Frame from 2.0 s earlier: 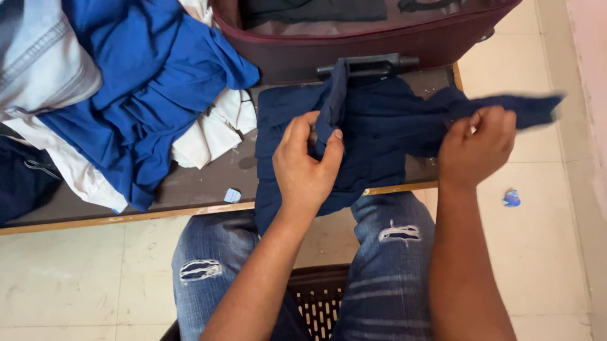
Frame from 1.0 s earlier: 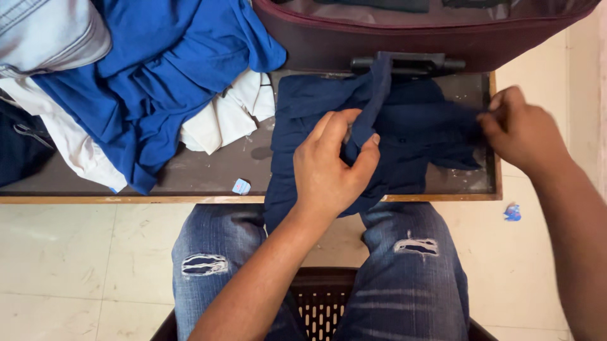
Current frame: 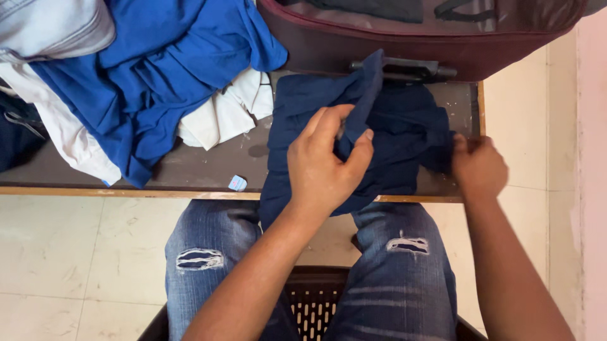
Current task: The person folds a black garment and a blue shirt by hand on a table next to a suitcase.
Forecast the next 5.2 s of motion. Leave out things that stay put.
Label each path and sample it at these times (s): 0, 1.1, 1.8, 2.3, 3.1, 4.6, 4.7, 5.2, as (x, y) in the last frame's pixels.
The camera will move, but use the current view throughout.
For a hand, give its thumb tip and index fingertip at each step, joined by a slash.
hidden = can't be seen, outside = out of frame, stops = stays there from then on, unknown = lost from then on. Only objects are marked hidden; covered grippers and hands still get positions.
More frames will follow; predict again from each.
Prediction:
navy blue garment: (351, 140) (348, 140) (359, 147) (361, 142) (353, 162) (345, 150) (338, 148) (347, 150)
left hand: (367, 132)/(353, 111) (376, 138)/(363, 110) (420, 177)/(419, 149) (323, 175)/(299, 163) (296, 210)/(289, 185) (318, 188)/(297, 154) (317, 186)/(295, 152) (311, 146)/(268, 146)
right hand: (450, 137)/(464, 146) (369, 151)/(377, 127) (482, 137)/(490, 133) (401, 132)/(434, 121) (330, 183)/(347, 158) (327, 139)/(337, 112) (343, 137)/(356, 110) (412, 135)/(445, 133)

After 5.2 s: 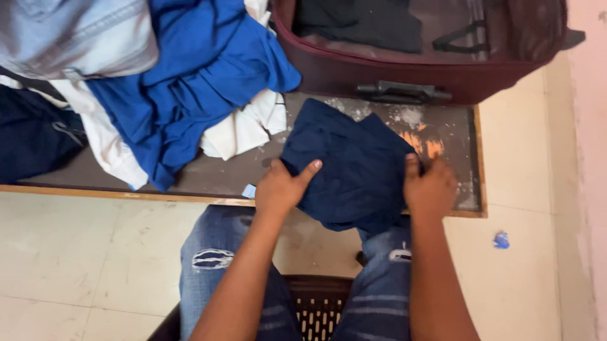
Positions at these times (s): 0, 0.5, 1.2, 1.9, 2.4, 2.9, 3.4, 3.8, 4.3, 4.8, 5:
navy blue garment: (351, 168) (353, 144) (346, 148) (345, 156) (344, 156) (343, 156) (330, 158) (339, 151) (340, 169) (342, 173) (342, 176)
left hand: (319, 163)/(279, 163) (312, 158)/(297, 145) (337, 196)/(341, 191) (324, 166)/(311, 133) (320, 160)/(303, 133) (314, 156)/(293, 132) (306, 159)/(280, 152) (305, 160)/(296, 149) (302, 152)/(284, 146) (302, 145)/(288, 136) (303, 150)/(288, 139)
right hand: (410, 154)/(440, 154) (398, 151)/(412, 139) (360, 196)/(355, 180) (343, 146)/(358, 127) (372, 150)/(405, 145) (392, 143)/(418, 136) (355, 153)/(375, 151) (370, 155)/(375, 146) (288, 137)/(285, 109) (308, 121)/(313, 121) (307, 126)/(327, 116)

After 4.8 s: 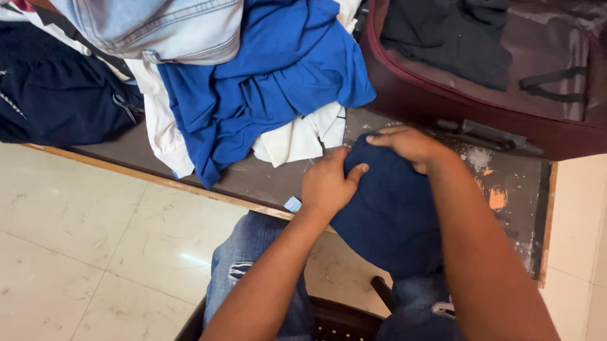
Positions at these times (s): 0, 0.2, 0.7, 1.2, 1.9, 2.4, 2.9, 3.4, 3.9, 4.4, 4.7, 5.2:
navy blue garment: (394, 207) (393, 209) (400, 208) (389, 202) (394, 177) (395, 179) (393, 178) (391, 189) (398, 189) (404, 186) (394, 188) (384, 195)
left hand: (360, 169)/(346, 155) (360, 173)/(344, 157) (380, 196)/(378, 163) (363, 247)/(385, 218) (368, 214)/(385, 188) (378, 207)/(378, 170) (357, 177)/(336, 151) (366, 195)/(344, 158) (373, 211)/(362, 169) (372, 214)/(369, 178) (375, 215)/(370, 178) (359, 154)/(364, 140)
right hand: (368, 141)/(370, 141) (366, 148)/(388, 140) (383, 195)/(392, 170) (415, 273)/(407, 216) (414, 238)/(419, 198) (409, 190)/(440, 171) (428, 194)/(445, 189) (414, 192)/(455, 178) (383, 202)/(417, 181) (381, 199)/(409, 176) (379, 160)/(396, 134) (426, 173)/(433, 161)

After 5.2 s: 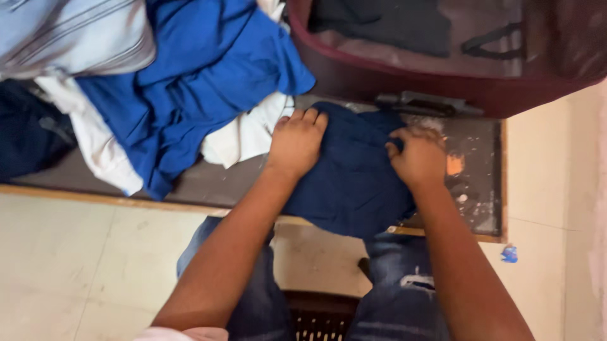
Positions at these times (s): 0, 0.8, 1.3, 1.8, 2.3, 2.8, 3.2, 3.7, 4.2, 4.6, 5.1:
navy blue garment: (351, 170) (354, 170) (347, 168) (356, 161) (358, 155) (354, 154) (354, 152) (356, 152) (355, 152) (360, 138) (355, 157)
left hand: (318, 133)/(321, 118) (325, 150)/(327, 114) (333, 154)/(330, 116) (333, 205)/(333, 199) (327, 188)/(330, 182) (328, 172)/(299, 137) (328, 180)/(300, 143) (329, 181)/(301, 143) (332, 169)/(302, 132) (341, 133)/(321, 97) (337, 155)/(315, 121)
right hand: (390, 143)/(395, 130) (385, 145)/(395, 131) (359, 165)/(380, 132) (361, 216)/(362, 195) (367, 208)/(369, 189) (376, 173)/(407, 145) (378, 169)/(410, 151) (378, 167)/(411, 149) (379, 159)/(414, 138) (378, 135)/(415, 114) (376, 151)/(411, 128)

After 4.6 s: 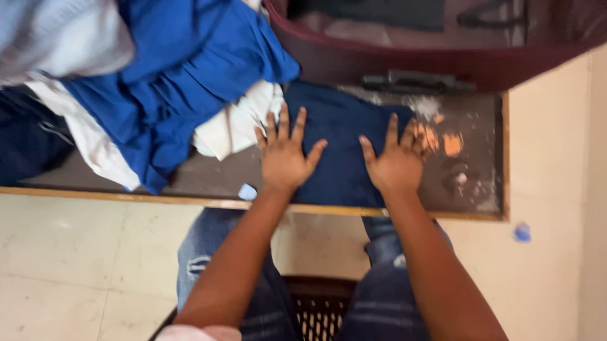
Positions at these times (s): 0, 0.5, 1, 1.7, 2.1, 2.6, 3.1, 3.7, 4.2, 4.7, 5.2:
navy blue garment: (343, 147) (339, 166) (340, 167) (340, 172) (337, 171) (336, 179) (344, 169) (345, 156) (346, 157) (343, 157) (340, 164)
left hand: (323, 144)/(301, 111) (321, 166)/(297, 135) (332, 147)/(323, 119) (333, 148)/(330, 120) (327, 142)/(322, 116) (326, 139)/(318, 127) (320, 212)/(319, 185) (315, 203)/(315, 193) (300, 201)/(305, 179) (298, 174)/(270, 159) (306, 169)/(281, 158)
right hand: (361, 142)/(395, 119) (360, 158)/(392, 133) (345, 150)/(361, 128) (358, 148)/(372, 127) (366, 145)/(380, 128) (375, 150)/(384, 148) (366, 212)/(371, 180) (376, 205)/(379, 187) (386, 195)/(393, 160) (386, 164)/(415, 153) (378, 161)/(404, 157)

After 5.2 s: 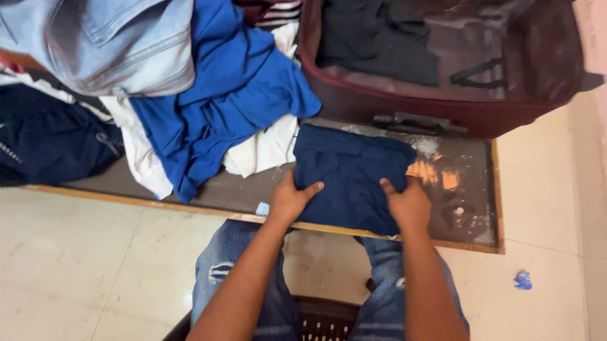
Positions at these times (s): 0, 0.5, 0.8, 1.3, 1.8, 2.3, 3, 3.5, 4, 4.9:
navy blue garment: (351, 179) (342, 181) (346, 180) (346, 184) (352, 183) (351, 188) (348, 182) (347, 189) (344, 190) (342, 186)
left hand: (321, 181)/(297, 171) (320, 186)/(306, 179) (312, 185)/(303, 176) (309, 171)/(283, 150) (329, 177)/(322, 151) (318, 174)/(304, 151) (331, 179)/(325, 150) (324, 181)/(312, 155) (320, 179)/(304, 156) (310, 184)/(284, 174)
right hand: (385, 179)/(409, 178) (367, 183)/(388, 186) (376, 185)/(392, 179) (373, 177)/(407, 157) (357, 180)/(372, 160) (386, 173)/(412, 161) (357, 171)/(380, 145) (350, 183)/(367, 165) (389, 176)/(400, 174) (374, 189)/(397, 183)

